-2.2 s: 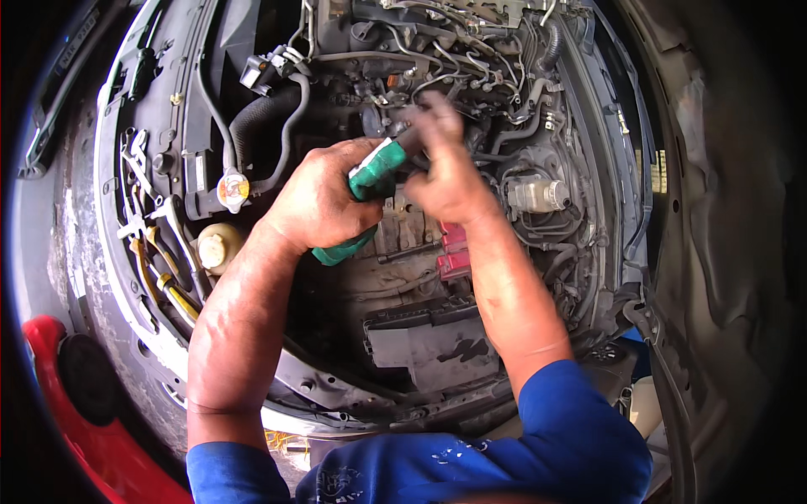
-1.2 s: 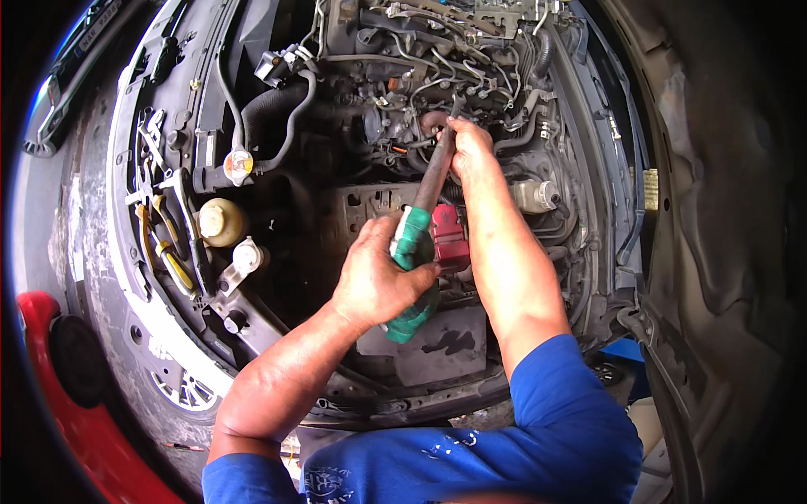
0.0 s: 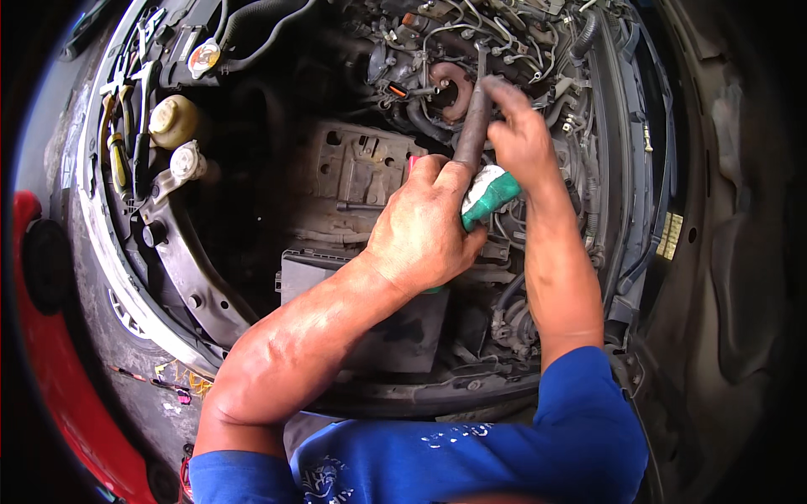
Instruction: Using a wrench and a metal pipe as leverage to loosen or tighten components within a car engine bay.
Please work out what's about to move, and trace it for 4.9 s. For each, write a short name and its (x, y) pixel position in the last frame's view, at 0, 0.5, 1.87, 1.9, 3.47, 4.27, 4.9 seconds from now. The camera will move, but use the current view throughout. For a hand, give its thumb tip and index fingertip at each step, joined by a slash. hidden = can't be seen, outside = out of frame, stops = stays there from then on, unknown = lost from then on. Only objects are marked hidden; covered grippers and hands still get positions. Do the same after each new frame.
metal pipe: (470, 145) (475, 119) (465, 104) (467, 103) (410, 130) (113, 294) (141, 421)
green rag: (487, 200) (471, 187) (447, 185) (449, 184) (436, 229) (143, 341) (172, 445)
silver combination wrench: (482, 68) (482, 67) (473, 49) (474, 48) (521, 95) (364, 272) (344, 327)
left hand: (466, 221)/(465, 167) (447, 213)/(458, 113) (429, 217)/(468, 135) (426, 216)/(467, 133) (398, 268)/(411, 210) (160, 361)/(129, 325) (159, 446)/(146, 433)
right hand: (480, 121)/(476, 83) (435, 185)/(433, 147) (421, 181)/(423, 157) (419, 180)/(421, 155) (510, 80)/(509, 88) (355, 285)/(356, 248) (336, 341)/(330, 301)

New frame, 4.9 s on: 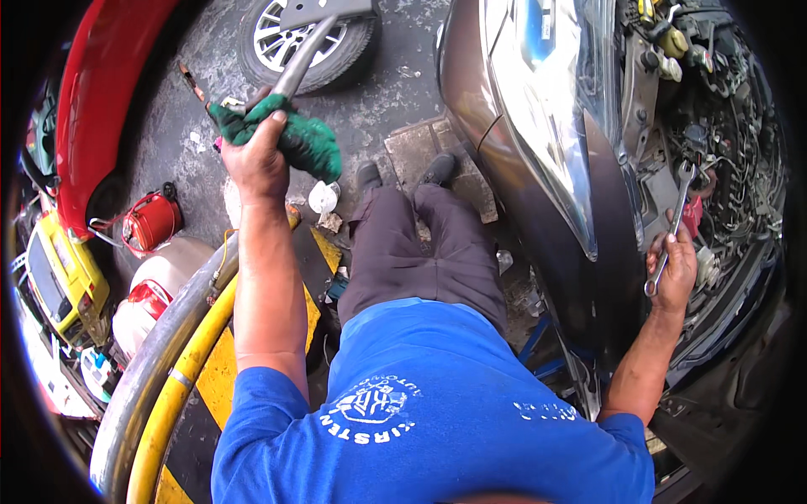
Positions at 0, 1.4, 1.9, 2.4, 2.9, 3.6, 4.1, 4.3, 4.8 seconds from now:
metal pipe: (295, 72) (294, 215) (304, 196) (325, 138) (479, 6) outside (685, 6) (688, 17) (690, 76)
green rag: (290, 136) (291, 235) (298, 218) (308, 185) (397, 64) outside outside outside (671, 36)
silver combination wrench: (671, 229) hidden hidden (684, 228) (664, 241) (631, 245) (646, 240) (681, 182) (667, 129)
left hand: (275, 117)/(269, 91) (288, 221)/(286, 216) (296, 203)/(296, 195) (302, 173)/(301, 145) (401, 62)/(409, 24) outside outside outside (673, 56)/(676, 45)
right hand: (670, 231)/(664, 210) (695, 227)/(699, 213) (684, 233)/(687, 222) (679, 224)/(679, 212) (657, 249)/(665, 231) (624, 253)/(628, 240) (645, 239)/(641, 228) (686, 184)/(680, 172) (671, 125)/(671, 123)

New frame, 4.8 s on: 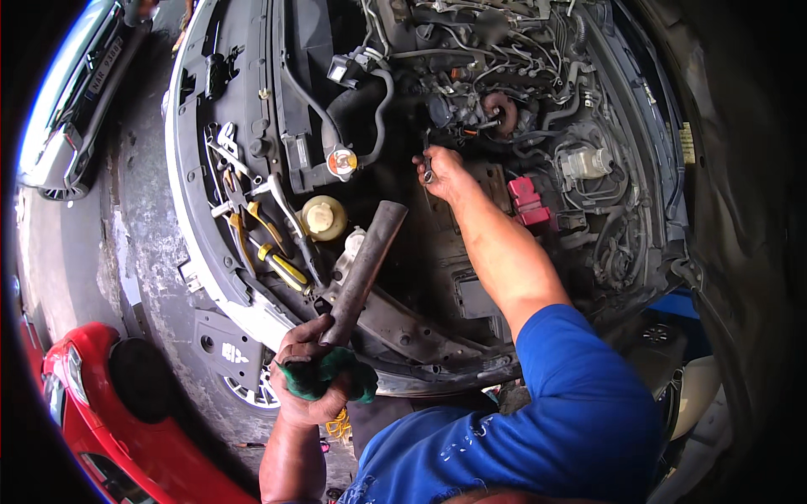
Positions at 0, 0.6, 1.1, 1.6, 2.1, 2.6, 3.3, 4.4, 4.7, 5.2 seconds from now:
metal pipe: (361, 280) (384, 224) (388, 214) (381, 212) (383, 217) (388, 212) (378, 199) (389, 183) (399, 151) (401, 151)
green rag: (328, 375) (344, 312) (350, 298) (346, 289) (348, 293) (350, 294) (348, 285) (362, 259) (379, 197) (395, 209)
silver combination wrench: (427, 161) (422, 139) (433, 132) (435, 127) (425, 150) (422, 147) (409, 136) stops
left hand: (347, 373)/(333, 354) (363, 318)/(353, 287) (373, 305)/(354, 273) (374, 297)/(357, 265) (372, 300)/(353, 269) (369, 301)/(355, 267) (367, 288)/(356, 253) (380, 258)/(376, 223) (395, 202)/(385, 171) (384, 179)/(368, 169)
right hand: (423, 152)/(421, 151) (422, 124)/(420, 126) (433, 118)/(425, 120) (433, 115)/(431, 119) (425, 132)/(420, 133) (424, 131)/(417, 132) (414, 121)/(412, 121) stops

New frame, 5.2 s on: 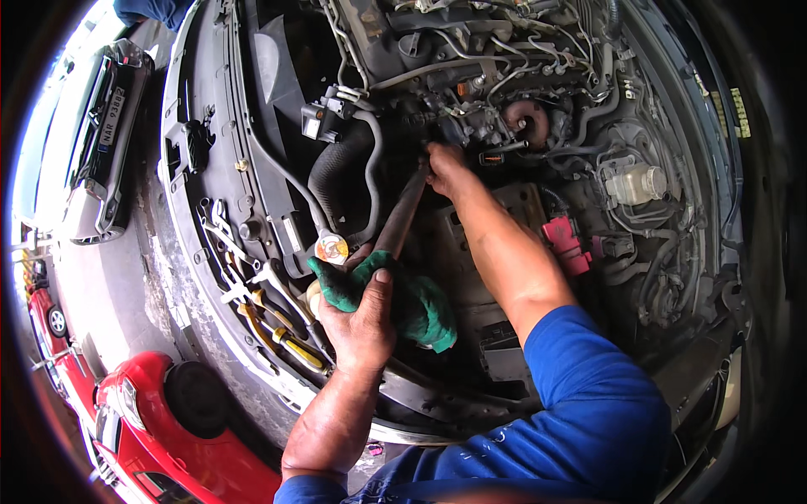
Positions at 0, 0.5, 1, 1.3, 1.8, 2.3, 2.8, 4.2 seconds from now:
metal pipe: (397, 224) (410, 198) (418, 192) (422, 187) (420, 180) (419, 173) (420, 187) (417, 172)
green rag: (397, 300) (412, 235) (422, 211) (447, 214) (448, 241) (444, 233) (455, 237) (457, 208)
left hand: (378, 270)/(364, 249) (434, 216)/(409, 199) (446, 224)/(421, 194) (452, 243)/(420, 203) (452, 245)/(449, 202) (462, 244)/(449, 181) (452, 246)/(471, 189) (446, 219)/(451, 195)
right hand: (423, 144)/(421, 146) (429, 144)/(425, 148) (428, 167)/(428, 146) (404, 180)/(415, 159) (400, 184)/(409, 168) (401, 185)/(409, 173) (395, 186)/(406, 178) (400, 168)/(406, 168)

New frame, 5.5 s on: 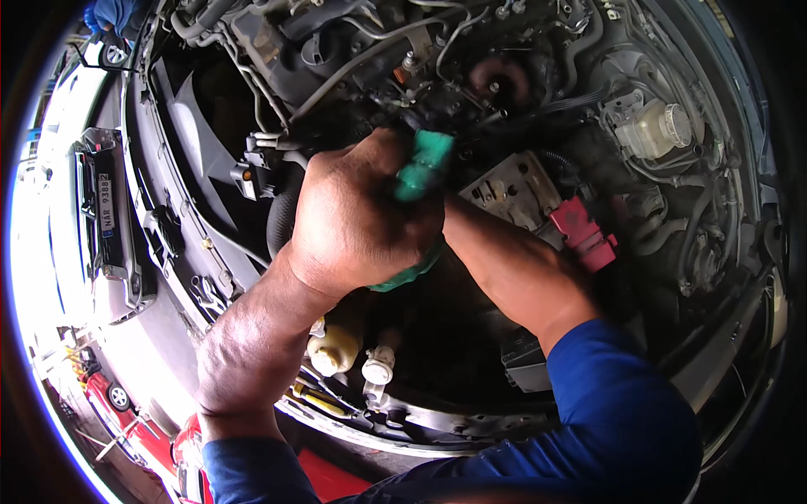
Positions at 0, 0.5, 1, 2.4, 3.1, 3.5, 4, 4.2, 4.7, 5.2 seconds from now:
metal pipe: hidden hidden hidden (390, 313) (389, 312) (382, 307) (371, 304) (383, 294) (377, 297) (404, 251)
green rag: (422, 170) (412, 168) (419, 150) (463, 406) (457, 408) (446, 408) (426, 414) (435, 403) (429, 389) (447, 334)
silver combination wrench: hidden hidden hidden (432, 175) (446, 150) (418, 183) (423, 181) (424, 183) (414, 190) hidden
left hand: (422, 197)/(418, 176) (425, 189)/(413, 160) (426, 179)/(410, 158) (453, 408)/(445, 391) (450, 408)/(444, 388) (442, 404)/(431, 386) (432, 407)/(420, 388) (431, 397)/(423, 379) (435, 382)/(426, 365) (435, 342)/(412, 329)
right hand: (363, 140)/(366, 155) (375, 133)/(356, 141) (372, 136)/(365, 140) (409, 169)/(413, 159) (420, 146)/(423, 141) (403, 167)/(408, 159) (406, 162)/(410, 161) (405, 160)/(403, 167) (401, 171)/(407, 165) (407, 176)/(405, 162)

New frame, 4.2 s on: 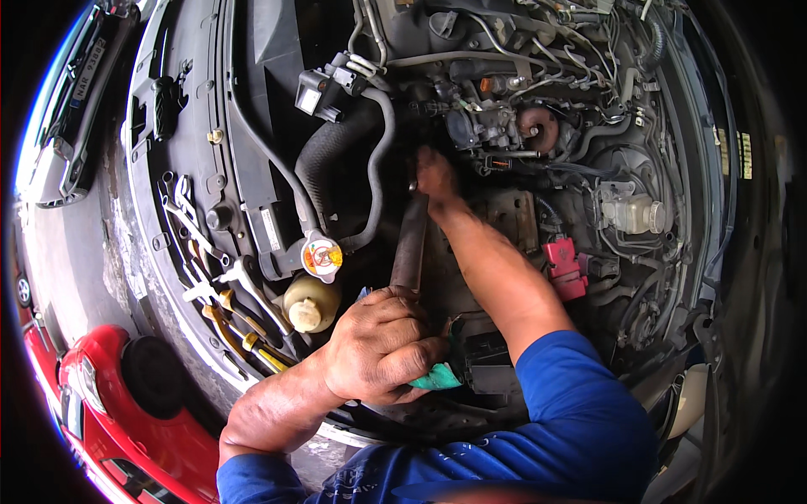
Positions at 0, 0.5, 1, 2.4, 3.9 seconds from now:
metal pipe: (407, 258) (396, 260) (435, 226) (405, 220) (391, 226)
green rag: (436, 374) (427, 361) (447, 312) (426, 262) (410, 270)
left hand: (427, 370)/(434, 347) (429, 356)/(436, 334) (428, 320)/(421, 300) (435, 271)/(429, 256) (422, 268)/(418, 247)
right hand: (407, 154)/(399, 159) (399, 162)/(405, 159) (397, 169)/(399, 156) (399, 190)/(391, 174) (370, 211)/(381, 202)

